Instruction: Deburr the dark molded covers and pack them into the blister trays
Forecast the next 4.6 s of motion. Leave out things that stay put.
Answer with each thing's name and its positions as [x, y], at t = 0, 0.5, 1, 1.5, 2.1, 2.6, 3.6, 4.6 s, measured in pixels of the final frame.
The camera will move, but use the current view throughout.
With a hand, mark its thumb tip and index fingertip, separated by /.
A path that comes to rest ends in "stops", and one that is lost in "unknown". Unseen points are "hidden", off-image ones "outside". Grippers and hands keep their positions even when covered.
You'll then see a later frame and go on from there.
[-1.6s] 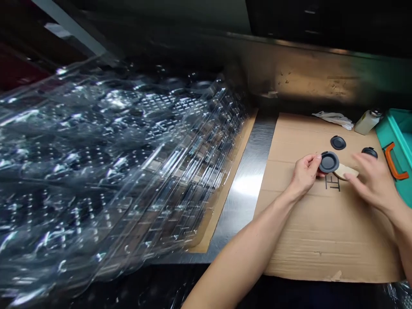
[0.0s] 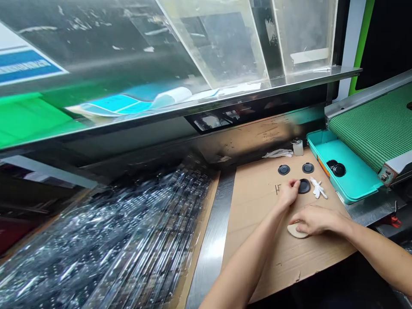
round black molded cover: [304, 186] [307, 203] stops
round black molded cover: [284, 170] [284, 171] [279, 180] [260, 188] [260, 189] [256, 191] [251, 193] [260, 192]
cream half-round sponge: [297, 231] [284, 214] stops
small white cloth: [318, 188] [318, 188] [303, 180] [287, 172] [288, 181] [299, 145] [301, 135] [258, 194]
left hand: [301, 182]/[301, 184] [283, 172]/[277, 163] [280, 179]/[275, 175] [256, 195]/[261, 198] [257, 194]/[258, 197] [257, 188]/[254, 191] [245, 186]/[251, 186] [253, 185]/[261, 182]
right hand: [300, 228]/[294, 230] [285, 200]/[285, 202] [321, 188]/[321, 179] [284, 176]/[285, 172] [284, 183]/[285, 180] [295, 147]/[296, 143] [300, 136]/[302, 136] [258, 194]/[257, 196]

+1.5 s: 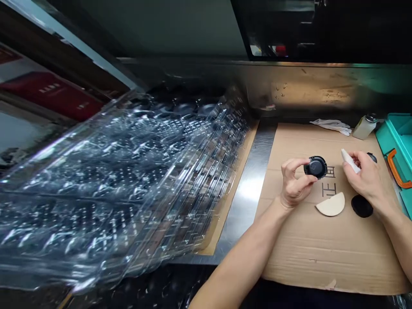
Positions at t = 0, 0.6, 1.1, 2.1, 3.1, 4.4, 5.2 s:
round black molded cover: [316, 167] [316, 169] [306, 167] [299, 166] [308, 168] [309, 168] [302, 164]
small white cloth: [350, 160] [340, 169] [384, 134] [379, 117] [306, 171] [317, 167] [329, 167]
left hand: [311, 174]/[315, 181] [311, 174]/[315, 180] [310, 165]/[302, 164] [294, 155]/[302, 158] [303, 158]/[314, 158] [304, 161]/[315, 158] [294, 155]/[305, 155]
right hand: [346, 164]/[347, 159] [336, 170]/[337, 166] [379, 133]/[379, 128] [378, 119]/[379, 119] [308, 171]/[303, 172] [309, 168]/[305, 168] [328, 169]/[325, 169]

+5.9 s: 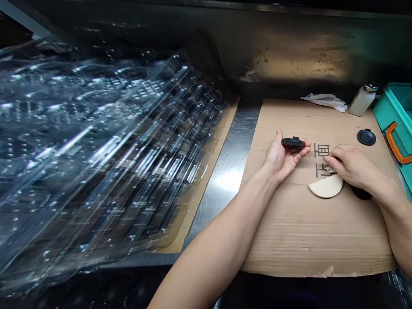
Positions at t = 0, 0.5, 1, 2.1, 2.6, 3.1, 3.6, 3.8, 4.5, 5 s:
round black molded cover: [361, 192] [361, 192] [361, 192] [361, 192] [361, 192] [361, 192] [361, 192] [361, 192] [364, 197] [327, 170]
round black molded cover: [293, 142] [318, 161] [297, 143] [304, 150] [305, 147] [283, 123] [275, 126] [272, 129] [278, 122] [278, 122]
cream half-round sponge: [326, 186] [326, 186] [324, 182] [320, 151] [321, 144] hidden hidden hidden [375, 161] [375, 161]
small white cloth: [320, 147] [317, 148] [342, 153] [342, 153] [342, 153] [342, 153] [342, 153] [342, 153] [340, 139] [344, 140]
left hand: [279, 131]/[304, 136] [312, 137]/[326, 153] [287, 131]/[305, 133] [296, 139]/[311, 140] [302, 138]/[310, 138] [285, 119]/[282, 116] [283, 128]/[274, 122] [278, 130]/[272, 123] [360, 200]/[357, 190] [312, 174]/[323, 182]
right hand: [326, 162]/[329, 165] [322, 148]/[317, 152] [324, 186]/[315, 173] [311, 160]/[306, 152] [316, 155]/[311, 146] [359, 158]/[359, 153] [366, 151]/[366, 147] [363, 157]/[362, 153] [347, 144]/[342, 142] [343, 144]/[343, 144]

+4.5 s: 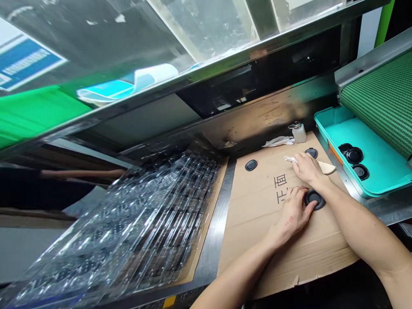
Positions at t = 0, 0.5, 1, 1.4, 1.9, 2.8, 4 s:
round black molded cover: [314, 200] [259, 191] [246, 187] [245, 187] [246, 179] [248, 183] [249, 190]
small white cloth: [291, 160] [289, 160] [272, 184] [276, 168] [300, 118] [275, 139] [265, 183]
left hand: [316, 203]/[312, 195] [261, 197]/[266, 200] [254, 193]/[258, 194] [256, 186]/[250, 187] [248, 172]/[257, 167] [249, 170]/[264, 169] [250, 169]/[261, 182]
right hand: [294, 162]/[295, 160] [287, 164]/[289, 164] [257, 181]/[268, 177] [271, 171]/[277, 172] [298, 118]/[299, 118] [271, 142]/[276, 139] [259, 181]/[259, 183]

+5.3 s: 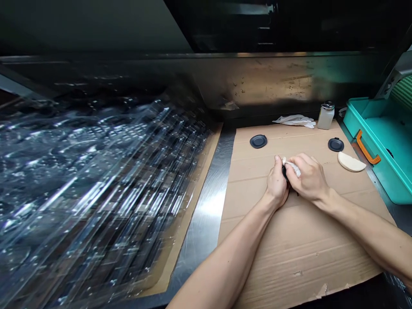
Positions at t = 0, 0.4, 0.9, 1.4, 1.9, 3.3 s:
round black molded cover: [286, 172] [291, 171] [289, 172] [287, 172] [286, 171] [284, 162]
cream half-round sponge: [351, 162] [351, 162] [351, 162] [351, 162] [351, 162] [293, 152]
small white cloth: [293, 167] [300, 168] [293, 181] [297, 167] [294, 172] [296, 192]
left hand: [279, 151]/[289, 166] [277, 151]/[294, 165] [277, 151]/[293, 165] [275, 153]/[292, 167] [273, 154]/[291, 162] [279, 153]/[288, 154]
right hand: [287, 166]/[285, 166] [295, 170]/[294, 172] [291, 178]/[290, 180] [295, 168]/[295, 169] [289, 173]/[287, 173] [290, 167]/[285, 156]

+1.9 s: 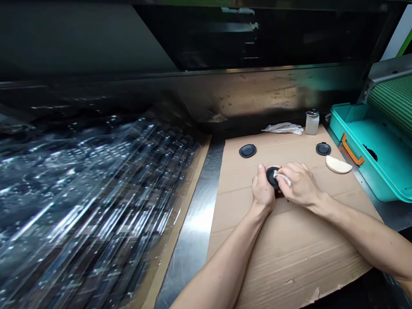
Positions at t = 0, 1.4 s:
round black molded cover: [274, 178] [272, 169]
cream half-round sponge: [338, 165] [279, 159]
small white cloth: [283, 178] [285, 197]
left hand: [260, 162]/[279, 169] [266, 160]/[275, 161]
right hand: [277, 180]/[275, 180] [278, 174]/[273, 163]

